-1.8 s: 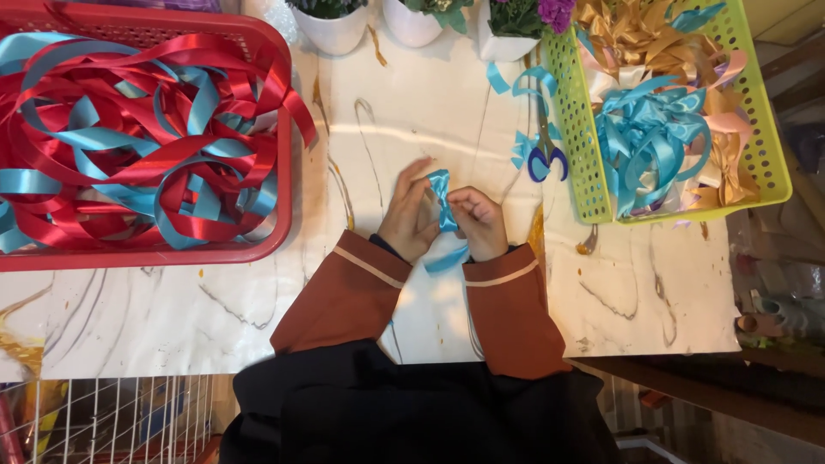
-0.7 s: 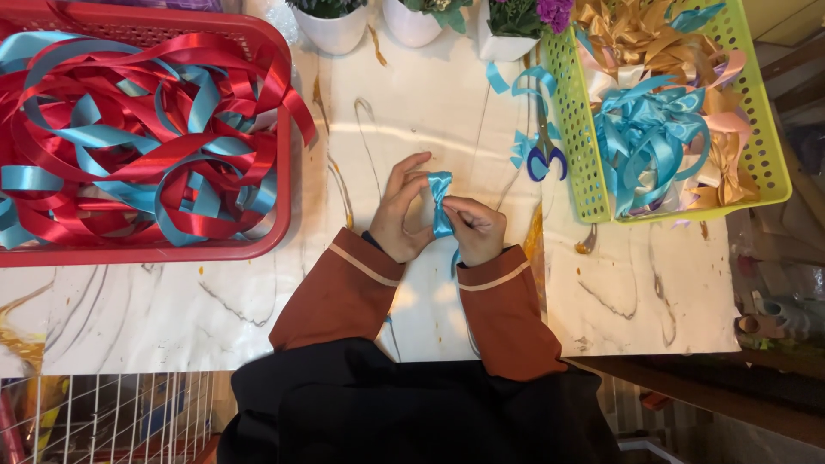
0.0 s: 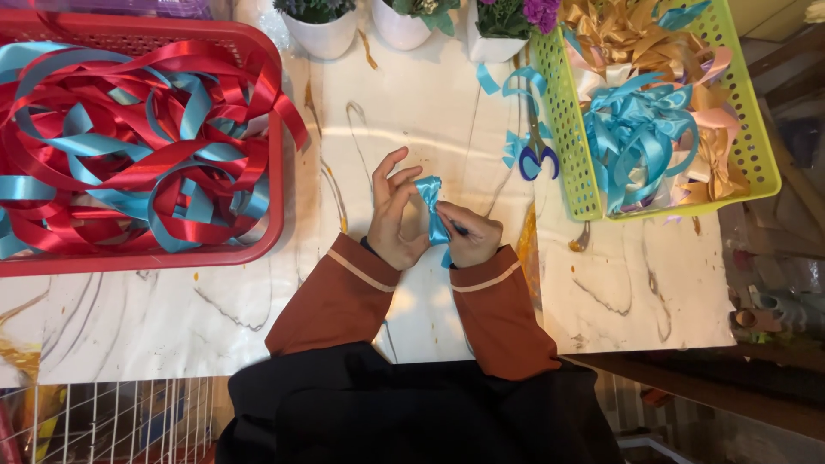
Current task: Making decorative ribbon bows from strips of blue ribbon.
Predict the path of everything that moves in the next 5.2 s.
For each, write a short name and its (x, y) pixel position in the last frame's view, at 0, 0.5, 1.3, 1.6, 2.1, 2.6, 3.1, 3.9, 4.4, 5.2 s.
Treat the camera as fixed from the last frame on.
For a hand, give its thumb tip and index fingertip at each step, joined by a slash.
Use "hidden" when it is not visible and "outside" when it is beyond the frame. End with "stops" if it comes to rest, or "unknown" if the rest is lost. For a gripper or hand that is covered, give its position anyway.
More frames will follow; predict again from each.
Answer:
left hand: (446, 230)/(435, 189) (438, 230)/(438, 190) (427, 204)/(439, 205) (430, 207)/(442, 208) (419, 197)/(439, 196) (420, 195)/(443, 198) (432, 212)/(437, 189) (415, 193)/(427, 193) (430, 204)/(433, 203) (423, 204)/(429, 190)
right hand: (441, 213)/(440, 204) (437, 214)/(436, 205) (444, 206)/(446, 194) (447, 205)/(450, 202) (453, 198)/(456, 192) (454, 199)/(456, 199) (461, 196)/(464, 197) (461, 213)/(445, 205) (440, 208)/(443, 192) (455, 199)/(454, 196)

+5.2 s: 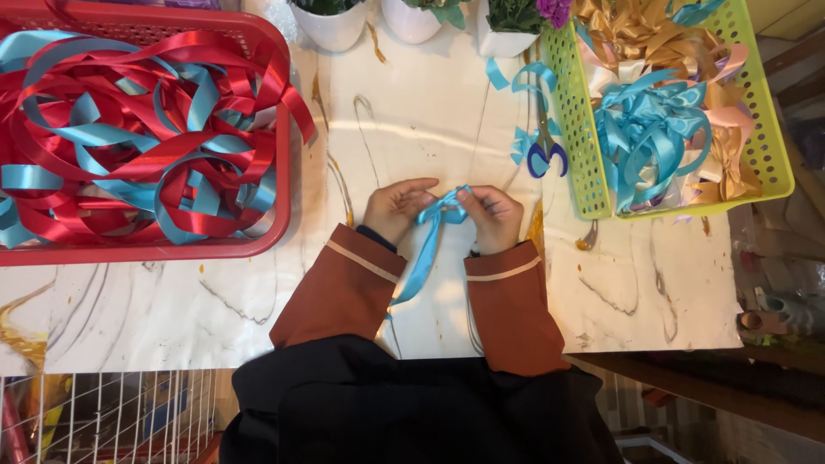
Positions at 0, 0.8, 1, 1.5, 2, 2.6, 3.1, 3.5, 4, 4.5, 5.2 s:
blue satin ribbon bow: (442, 206) (447, 203) (447, 204) (446, 201) (450, 204) (445, 208) (440, 226) (444, 234) (441, 214) (446, 212) (440, 209)
left hand: (429, 200)/(435, 186) (443, 209)/(447, 198) (441, 209)/(441, 200) (435, 206)/(437, 195) (441, 217)/(448, 203) (434, 203)/(436, 198) (444, 226)/(445, 220) (445, 236)/(448, 230) (436, 210)/(443, 203) (429, 212)/(442, 193) (421, 202)/(425, 191)
right hand: (461, 195)/(461, 192) (462, 194)/(472, 186) (463, 194)/(468, 189) (444, 210)/(446, 202) (448, 208)/(447, 198) (434, 228)/(439, 223) (443, 226)/(452, 232) (466, 223)/(450, 238) (449, 215)/(445, 217) (469, 199)/(453, 209) (457, 200)/(446, 211)

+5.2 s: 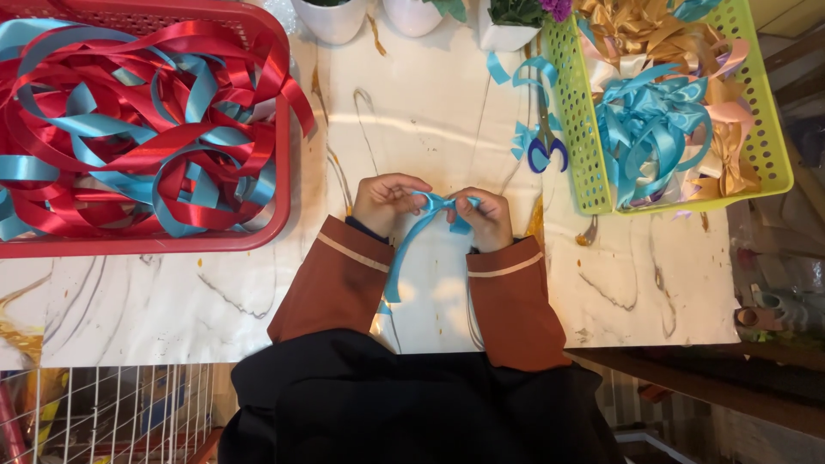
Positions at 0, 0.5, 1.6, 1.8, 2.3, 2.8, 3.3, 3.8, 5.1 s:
blue satin ribbon bow: (441, 205) (443, 209) (444, 205) (444, 204) (432, 192) (434, 193) (432, 189) (418, 180) (417, 173)
left hand: (422, 198)/(427, 187) (444, 208)/(442, 205) (439, 220)/(444, 209) (440, 221)/(446, 208) (421, 188)/(416, 181) (429, 191)/(426, 182) (422, 186)/(421, 178) (404, 173)/(404, 165) (407, 174)/(395, 149)
right hand: (459, 197)/(448, 207) (455, 200)/(447, 209) (454, 200)/(452, 198) (454, 197)/(451, 195) (455, 206)/(451, 206) (449, 210)/(443, 211) (442, 221)/(433, 225) (442, 224)/(446, 222) (450, 211)/(459, 200)

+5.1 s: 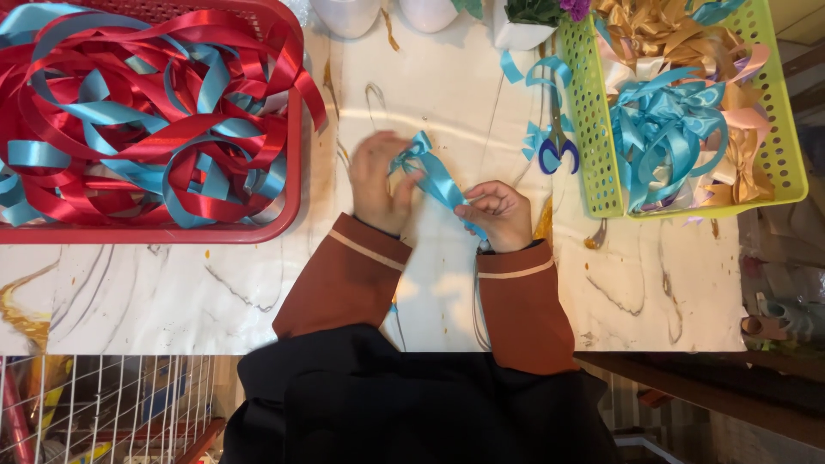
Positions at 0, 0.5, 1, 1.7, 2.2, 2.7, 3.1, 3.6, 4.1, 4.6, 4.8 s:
blue satin ribbon bow: (427, 169) (394, 181) (389, 189) (386, 189) (379, 188) (383, 189) (425, 201) (427, 202) (430, 201) (426, 198) (421, 192)
blue-handled scissors: (557, 131) (557, 131) (557, 131) (557, 131) (557, 131) (557, 131) (557, 131) (554, 126) (541, 129) (563, 156) (525, 208)
curled blue ribbon scrap: (548, 68) (548, 68) (548, 68) (548, 68) (548, 68) (548, 68) (548, 68) (548, 68) (516, 73) (560, 113) (563, 125)
small notched blue ribbon scrap: (532, 140) (532, 140) (532, 140) (532, 140) (532, 140) (532, 140) (532, 140) (532, 140) (524, 166) stops
left hand: (418, 169)/(407, 144) (451, 207)/(457, 204) (445, 198)/(443, 193) (452, 211)/(461, 196) (439, 200)/(447, 198) (447, 204)/(446, 203) (451, 199)/(449, 198) (452, 198)/(449, 196) (454, 197)/(451, 195) (451, 193)/(447, 192) (445, 189)/(445, 186)
right hand: (459, 209)/(468, 198) (463, 212)/(481, 204) (470, 202)/(482, 196) (473, 199)/(485, 193) (482, 193)/(482, 187) (467, 207)/(464, 203) (505, 183)/(505, 170) (545, 146)/(562, 140) (530, 157)/(548, 140) (550, 172)/(547, 144) (523, 243)/(512, 212)

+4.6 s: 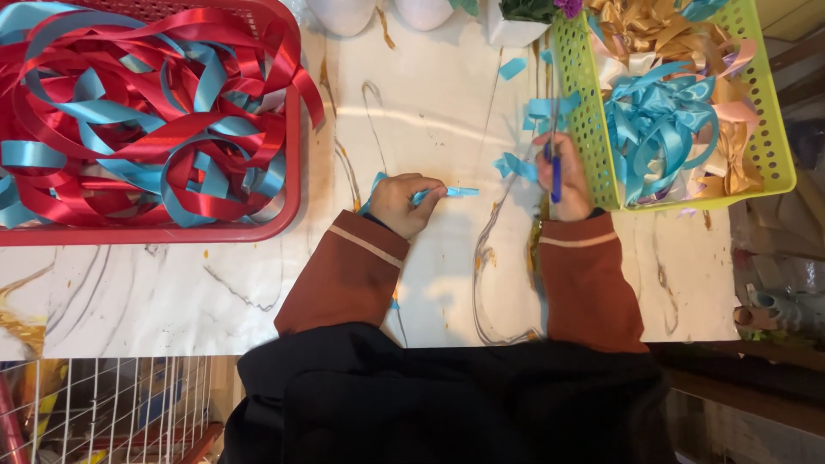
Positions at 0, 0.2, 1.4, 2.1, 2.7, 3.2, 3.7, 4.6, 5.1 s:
blue satin ribbon bow: (420, 196) (415, 190) (420, 200) (420, 199) (427, 199) (412, 200) (430, 219) (475, 165) (444, 181)
blue-handled scissors: (554, 152) (518, 204) (482, 226) (484, 231) (505, 190) (521, 156) stops
left hand: (444, 191)/(440, 189) (439, 186)/(439, 184) (446, 197)/(445, 196) (444, 200)/(445, 199) (456, 212)/(453, 194) (462, 221)/(479, 205) (469, 270)/(489, 274) (456, 211)/(458, 191) (454, 206)/(448, 184)
right hand: (541, 168)/(539, 141) (517, 239)/(505, 208) (489, 254)/(477, 233) (494, 260)/(479, 241) (494, 217)/(501, 199) (487, 173)/(463, 175) (460, 202)/(450, 196) (499, 167)/(497, 157) (463, 186)/(464, 170)

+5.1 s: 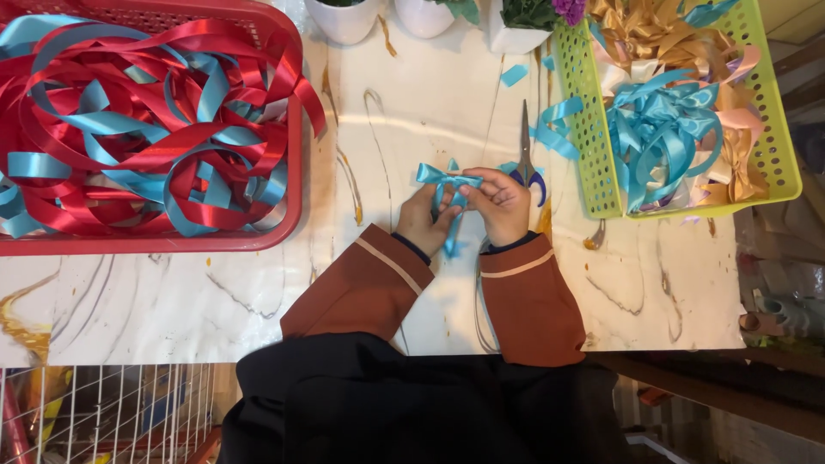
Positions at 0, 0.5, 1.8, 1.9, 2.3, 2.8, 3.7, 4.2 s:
blue satin ribbon bow: (447, 183) (458, 185) (466, 198) (465, 198) (452, 189) (459, 200) (453, 197) (448, 214)
left hand: (457, 209)/(451, 186) (450, 199)/(458, 187) (459, 214)/(463, 202) (459, 214)/(462, 202) (445, 199)/(442, 188) (461, 221)/(461, 207) (446, 196)/(449, 190) (452, 210)/(450, 205)
right hand: (466, 188)/(467, 172) (481, 186)/(482, 177) (463, 204)/(465, 178) (466, 203)/(465, 181) (445, 208)/(454, 192) (456, 208)/(468, 185) (449, 209)/(447, 221) (456, 204)/(459, 217)

